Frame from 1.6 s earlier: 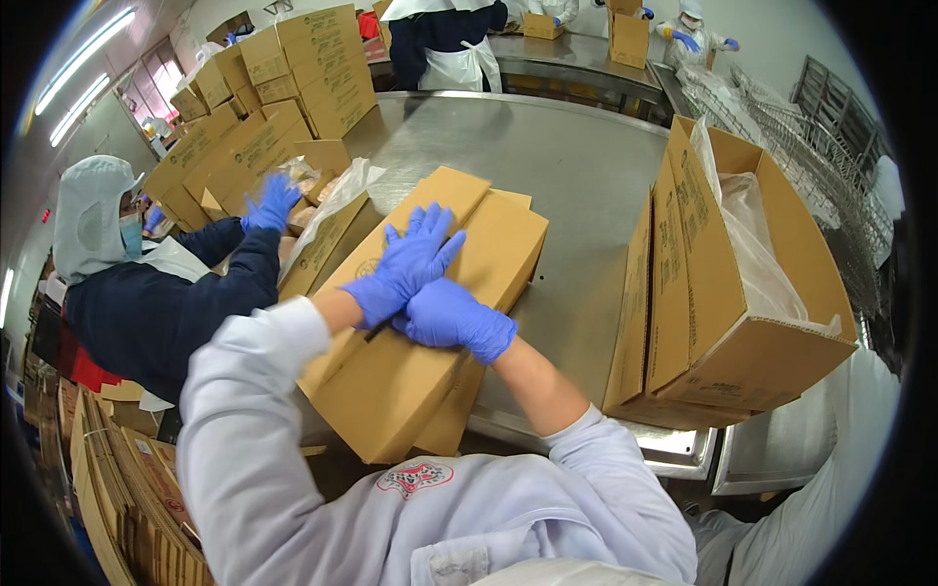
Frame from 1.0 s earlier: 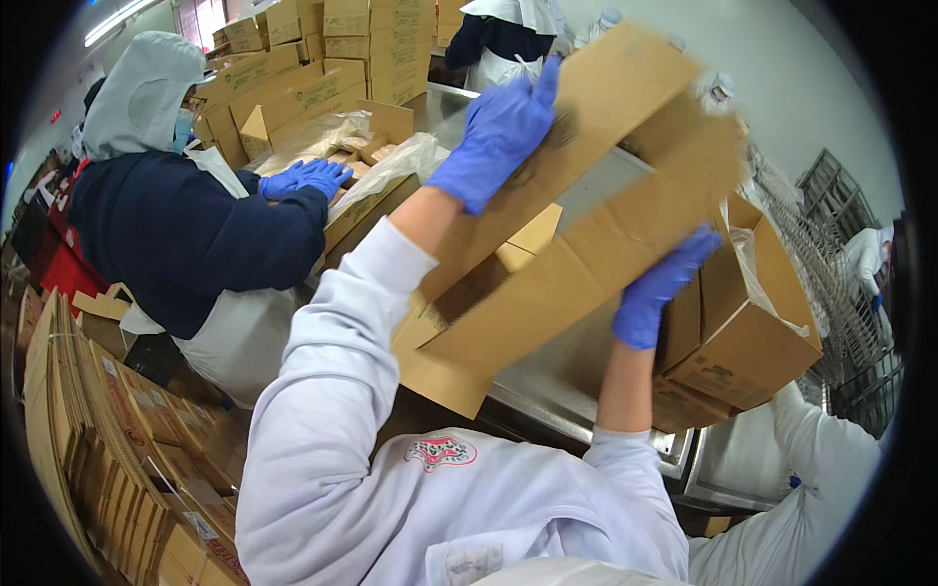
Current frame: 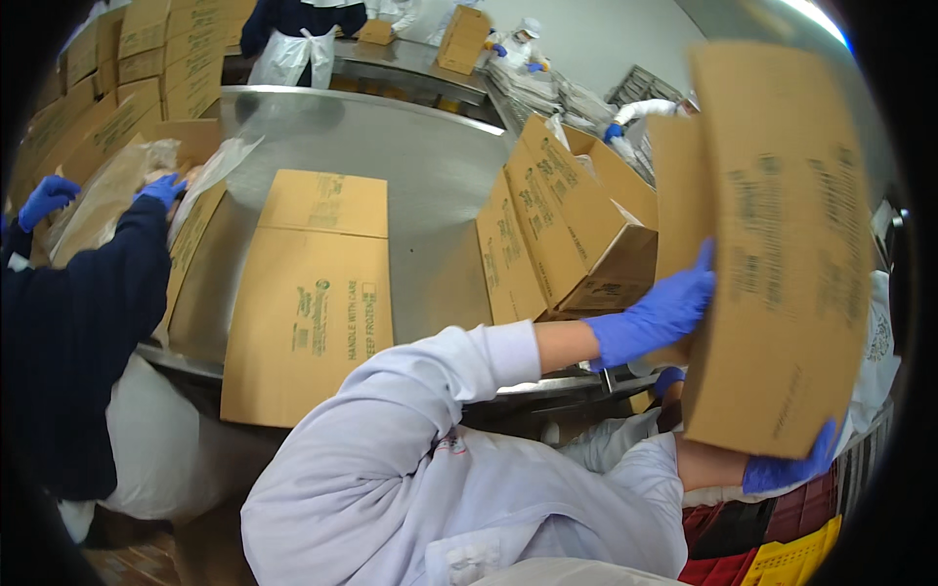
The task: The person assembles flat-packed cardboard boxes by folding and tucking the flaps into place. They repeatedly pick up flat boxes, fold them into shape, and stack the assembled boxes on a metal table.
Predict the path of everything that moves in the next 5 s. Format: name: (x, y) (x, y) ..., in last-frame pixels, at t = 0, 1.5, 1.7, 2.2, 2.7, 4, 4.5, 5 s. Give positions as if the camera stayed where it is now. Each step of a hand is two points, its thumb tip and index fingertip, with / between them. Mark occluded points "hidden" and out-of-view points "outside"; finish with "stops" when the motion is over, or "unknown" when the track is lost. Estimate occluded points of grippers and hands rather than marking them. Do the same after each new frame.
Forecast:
brown cardboard box with green print: (762, 249) (641, 200) stops
brown cardboard box with green print: (312, 293) (382, 286) (397, 290) (369, 249) (329, 251) (349, 294) (465, 163) (387, 261)
left hand: (704, 282)/(692, 246) (299, 339)/(291, 286) (351, 338)/(353, 314) (455, 403)/(427, 363) (393, 174)/(423, 145) (337, 216)/(328, 180) (337, 34)/(341, 30) (300, 283)/(313, 272)
right hand: (822, 419)/(829, 388) (487, 244)/(465, 224) (443, 279)/(416, 229) (424, 354)/(402, 297) (372, 345)/(402, 292) (369, 346)/(367, 343) (591, 203)/(562, 156) (471, 306)/(479, 279)

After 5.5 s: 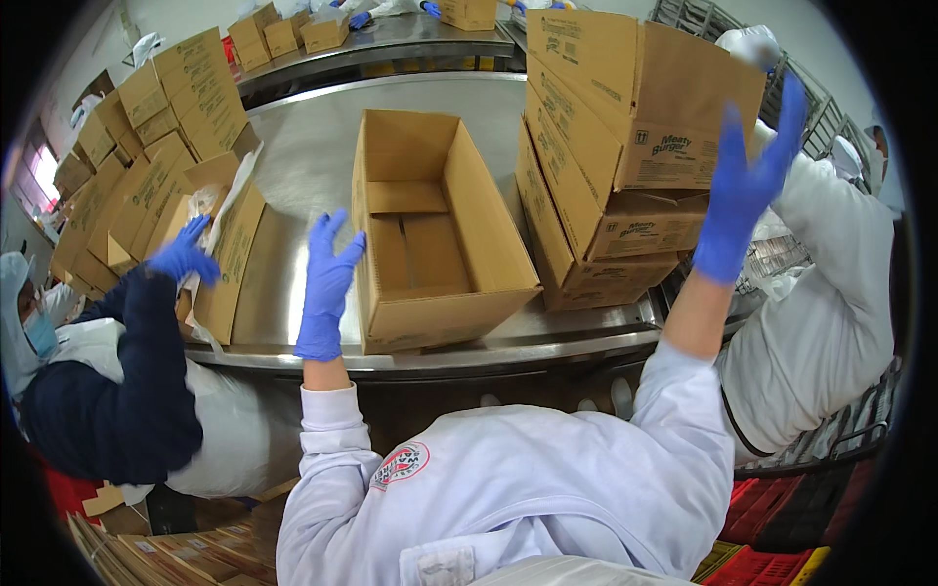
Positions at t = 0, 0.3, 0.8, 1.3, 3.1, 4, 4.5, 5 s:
brown cardboard box with green print: (642, 105) (642, 110) (633, 117) (627, 110) (613, 161) stops
brown cardboard box with green print: (435, 234) (459, 217) (450, 225) (441, 225) outside (623, 56) (628, 38) (652, 70)
left hand: (360, 238)/(340, 214) (371, 214)/(363, 193) (409, 261)/(406, 194) (397, 271)/(388, 203) (726, 90)/outside (647, 187)/(654, 158) (446, 85)/(444, 91) (185, 168)/(201, 164)
right hand: (715, 98)/(766, 76) (653, 72)/(687, 64) (654, 82)/(688, 67) (660, 83)/(689, 63) unknown

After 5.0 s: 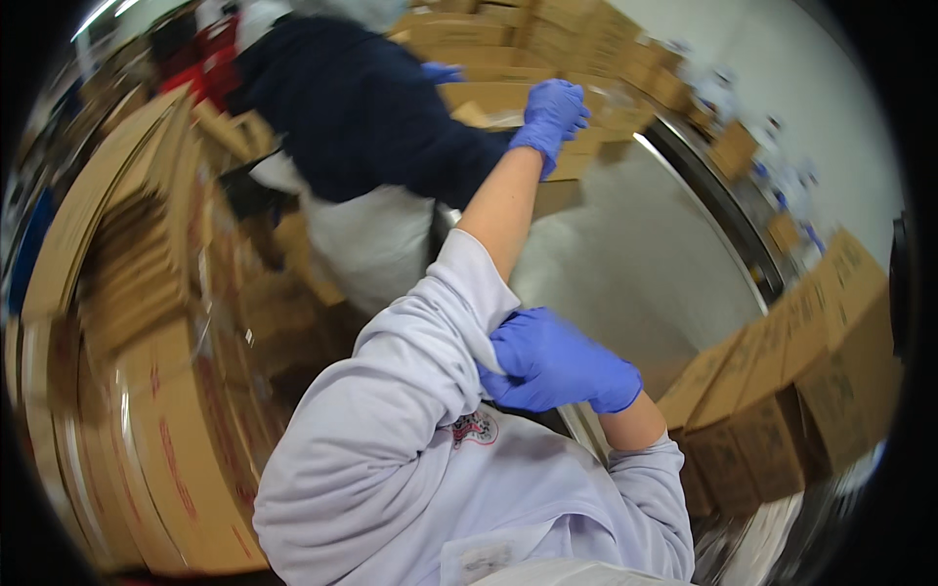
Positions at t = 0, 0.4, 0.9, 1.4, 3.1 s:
bunch of flattened cardboard boxes: (110, 190) (110, 190) (92, 200) (104, 197) (398, 100)
left hand: (589, 97)/(596, 109) (251, 91)/(250, 63) (76, 273)/(60, 232) (99, 263)/(86, 219) unknown
right hand: (480, 371)/(505, 365) (374, 223)/(367, 236) (179, 197)/(162, 165) (155, 216)/(136, 203) (500, 198)/(512, 179)

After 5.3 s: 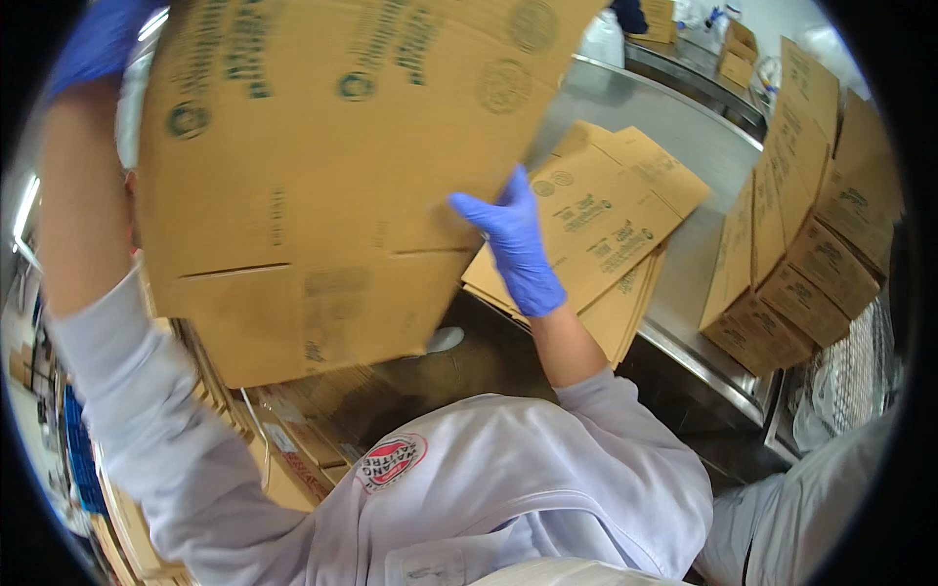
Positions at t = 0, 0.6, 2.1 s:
flattened cardboard box with green print: (344, 168) (552, 250) (588, 246)
left hand: outside (529, 212)/(506, 165) (566, 199)/(547, 175)
right hand: (450, 203)/(476, 145) (678, 308)/(756, 305) (649, 266)/(658, 264)

